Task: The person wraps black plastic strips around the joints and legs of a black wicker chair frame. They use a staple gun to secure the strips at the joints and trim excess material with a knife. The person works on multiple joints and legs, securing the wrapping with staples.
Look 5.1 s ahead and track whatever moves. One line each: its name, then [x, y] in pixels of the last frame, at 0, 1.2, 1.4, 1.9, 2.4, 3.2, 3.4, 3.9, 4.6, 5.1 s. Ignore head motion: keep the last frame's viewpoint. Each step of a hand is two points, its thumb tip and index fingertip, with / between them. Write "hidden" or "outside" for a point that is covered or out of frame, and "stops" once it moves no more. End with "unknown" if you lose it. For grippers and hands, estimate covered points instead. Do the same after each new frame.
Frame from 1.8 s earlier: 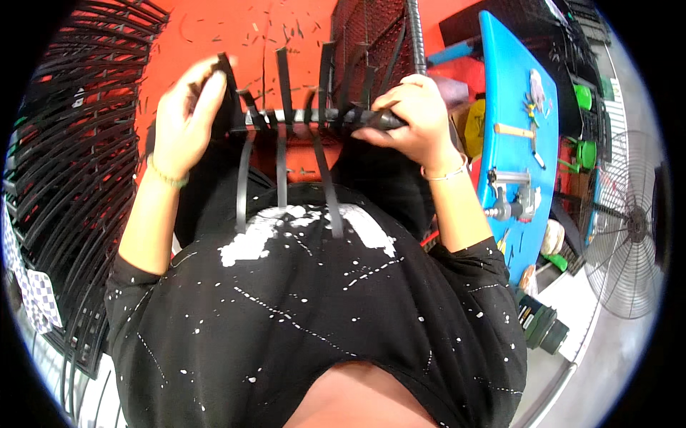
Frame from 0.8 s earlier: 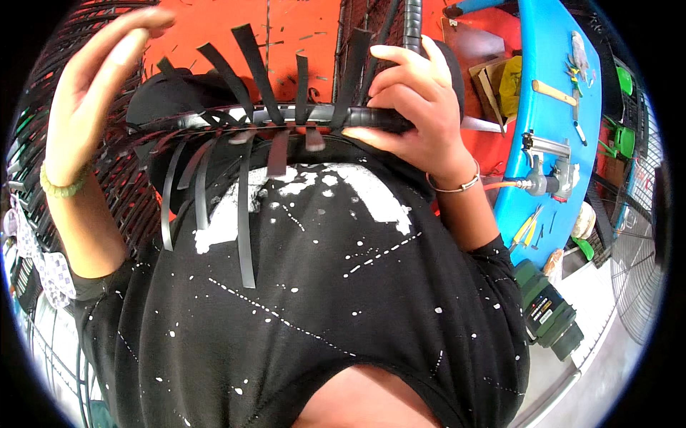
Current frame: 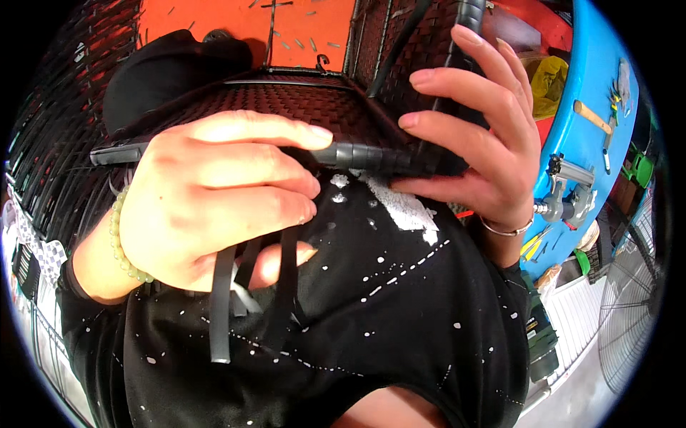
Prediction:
black wicker chair frame: [343, 112] [335, 105] [335, 103] [315, 98] [301, 95] [314, 123] [320, 132] [301, 124] [300, 92] [299, 94]
long black plastic wrapping strip: hidden hidden hidden hidden hidden [311, 260] [343, 261] [358, 291] [296, 239] [315, 295]
left hand: [294, 247]/[297, 205] [273, 250]/[290, 202] [273, 246]/[288, 199] [267, 237]/[286, 196] [260, 248]/[278, 205] [178, 308]/[239, 194] [178, 371]/[253, 209] [161, 366]/[247, 231] [237, 299]/[238, 233] [245, 275]/[227, 228]
right hand: [407, 184]/[414, 118] [400, 164]/[406, 137] [399, 166]/[403, 138] [405, 158]/[396, 128] [396, 168]/[354, 119] [392, 194]/[352, 140] [357, 199]/[332, 159] [347, 230]/[329, 206] [307, 249]/[330, 240] [331, 303]/[378, 288]

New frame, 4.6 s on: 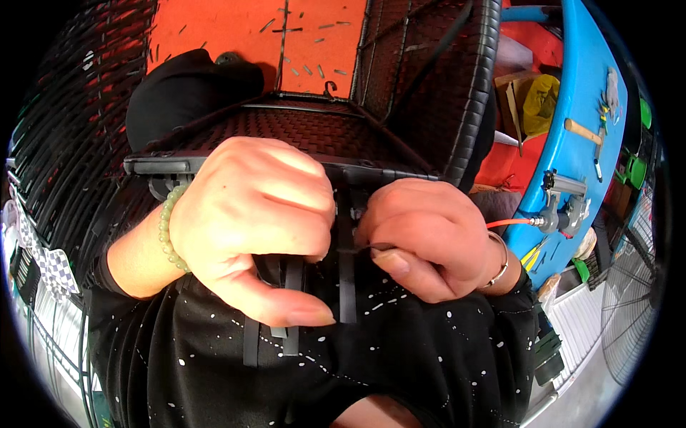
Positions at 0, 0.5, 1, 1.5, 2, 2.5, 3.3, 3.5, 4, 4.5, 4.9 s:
black wicker chair frame: [359, 128] [360, 131] [377, 135] [371, 174] [392, 120] [403, 113] [400, 133] [405, 133] [388, 150] [395, 163] [365, 159]
long black plastic wrapping strip: [370, 247] [379, 293] [392, 304] [461, 261] [427, 247] [384, 301] [420, 167] [543, 303] [433, 165] [395, 131] [408, 158]
left hand: [291, 309]/[291, 248] [297, 287]/[280, 244] [301, 298]/[295, 248] [234, 68]/[315, 197] [367, 189]/[347, 152] [380, 195]/[345, 146] [385, 198]/[352, 152] [382, 189]/[351, 154] [380, 187]/[347, 141] [388, 160]/[364, 139] [350, 112]/[396, 107]
right hand: [358, 260]/[377, 252] [379, 305]/[415, 290] [385, 295]/[396, 280] [468, 221]/[431, 254] [480, 170]/[464, 222] [492, 202]/[474, 270] [453, 46]/[459, 73] [501, 192]/[481, 208] [439, 43]/[451, 65] [394, 51]/[398, 52] [389, 36]/[399, 46]

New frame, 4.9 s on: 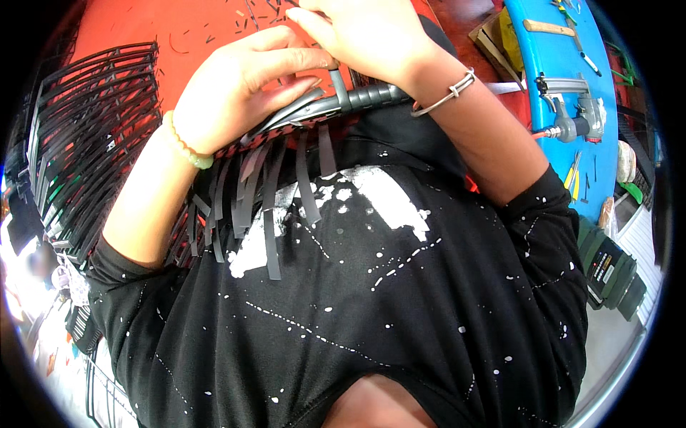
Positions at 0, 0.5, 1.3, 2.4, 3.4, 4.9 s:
black wicker chair frame: [322, 107] [322, 107] [322, 107] [324, 117] [337, 126] [335, 107]
long black plastic wrapping strip: [338, 80] [337, 80] [341, 79] [338, 55] [328, 82] [349, 56]
left hand: [301, 82]/[327, 60] [308, 76]/[335, 58] [309, 77]/[335, 54] [347, 101]/[350, 100] [341, 95]/[336, 123] [357, 67]/[338, 99]
right hand: [305, 22]/[322, 26] [302, 11]/[318, 22] [308, 8]/[326, 21] [316, 3]/[333, 18] [357, 138]/[362, 108] [352, 118]/[369, 82]

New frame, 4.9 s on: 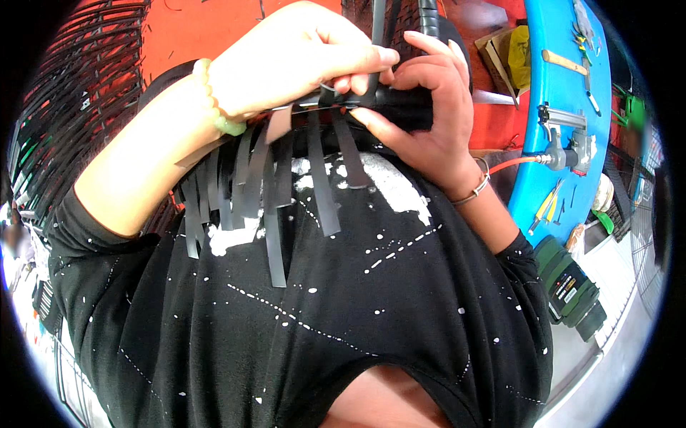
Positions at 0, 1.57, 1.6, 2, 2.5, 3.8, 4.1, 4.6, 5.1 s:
black wicker chair frame: [348, 98] [345, 101] [345, 102] [347, 103] [343, 94] [345, 87] [326, 88] stops
long black plastic wrapping strip: [377, 48] [376, 32] [376, 33] [372, 46] [377, 51] [370, 66] [352, 70] [334, 63] [333, 74]
left hand: [383, 61]/[353, 91] [387, 52]/[359, 88] [390, 60]/[356, 93] [384, 39]/[373, 74] [387, 38]/[374, 64] [353, 60]/[391, 35] [334, 51]/[380, 31] [334, 41]/[339, 39] [329, 59]/[336, 60]
right hand: [360, 112]/[391, 80] [371, 126]/[376, 93] [371, 128]/[380, 93] [374, 118]/[387, 89] [366, 111]/[375, 94] [382, 112]/[399, 68] [352, 156]/[345, 109] [344, 166]/[342, 109] [345, 165]/[344, 112]

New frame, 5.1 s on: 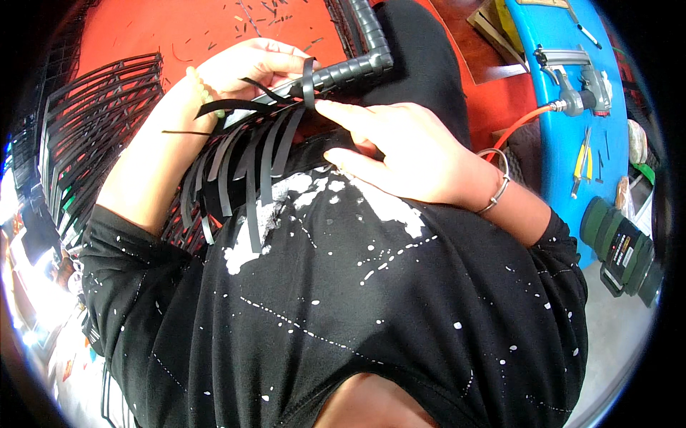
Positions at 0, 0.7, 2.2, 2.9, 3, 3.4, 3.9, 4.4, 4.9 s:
black wicker chair frame: [295, 94] [297, 102] [296, 85] [301, 71] [302, 72] [295, 77] [295, 72] [296, 76] [292, 66]
long black plastic wrapping strip: [309, 80] [317, 93] [335, 82] [345, 87] [342, 89] [352, 86] [354, 92] [349, 98] [349, 92]
left hand: [305, 69]/[314, 68] [312, 84]/[324, 86] [321, 102]/[329, 85] [331, 100]/[338, 83] [331, 98]/[339, 81] [327, 93]/[337, 75] [320, 105]/[317, 85] [317, 113]/[317, 85] [324, 102]/[321, 79]
right hand: [338, 158]/[329, 110] [352, 139]/[335, 120] [351, 93]/[352, 82] [362, 99]/[361, 86] [359, 99]/[358, 86] [366, 89]/[373, 83] [374, 101]/[372, 91] [370, 107]/[369, 96] [361, 103]/[363, 91]

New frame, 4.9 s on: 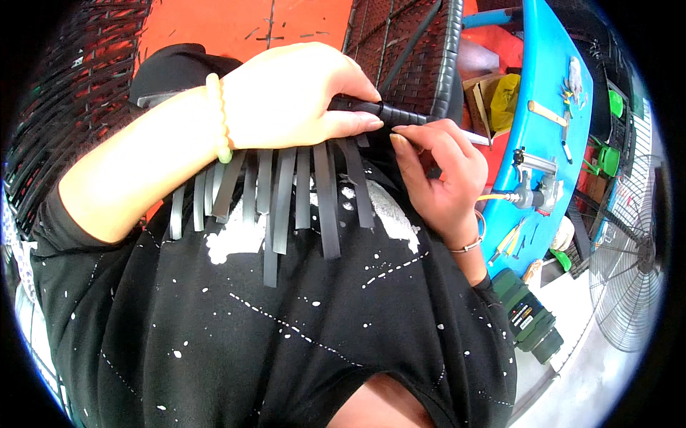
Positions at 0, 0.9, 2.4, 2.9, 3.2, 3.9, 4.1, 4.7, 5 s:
black wicker chair frame: [386, 91] [383, 88] [378, 96] [378, 98] [383, 94] [369, 102] [355, 101] [355, 75] [354, 65]
long black plastic wrapping strip: [388, 126] [392, 151] [381, 178] [381, 178] [389, 162] [390, 93] [378, 73] [383, 39] [385, 30]
left hand: [361, 122]/[363, 96] [356, 145]/[360, 116] [336, 166]/[357, 123] [337, 166]/[360, 130] [345, 159]/[367, 123] [365, 113]/[381, 90] [376, 106]/[384, 87] [386, 53]/[375, 52] [387, 42]/[367, 42]
right hand: [391, 140]/[401, 133] [386, 161]/[414, 177] [386, 180]/[411, 183] [387, 181]/[411, 187] [390, 165]/[420, 181] [400, 94]/[421, 103] [397, 82]/[413, 89] [511, 145]/[511, 143] [530, 187]/[519, 188]

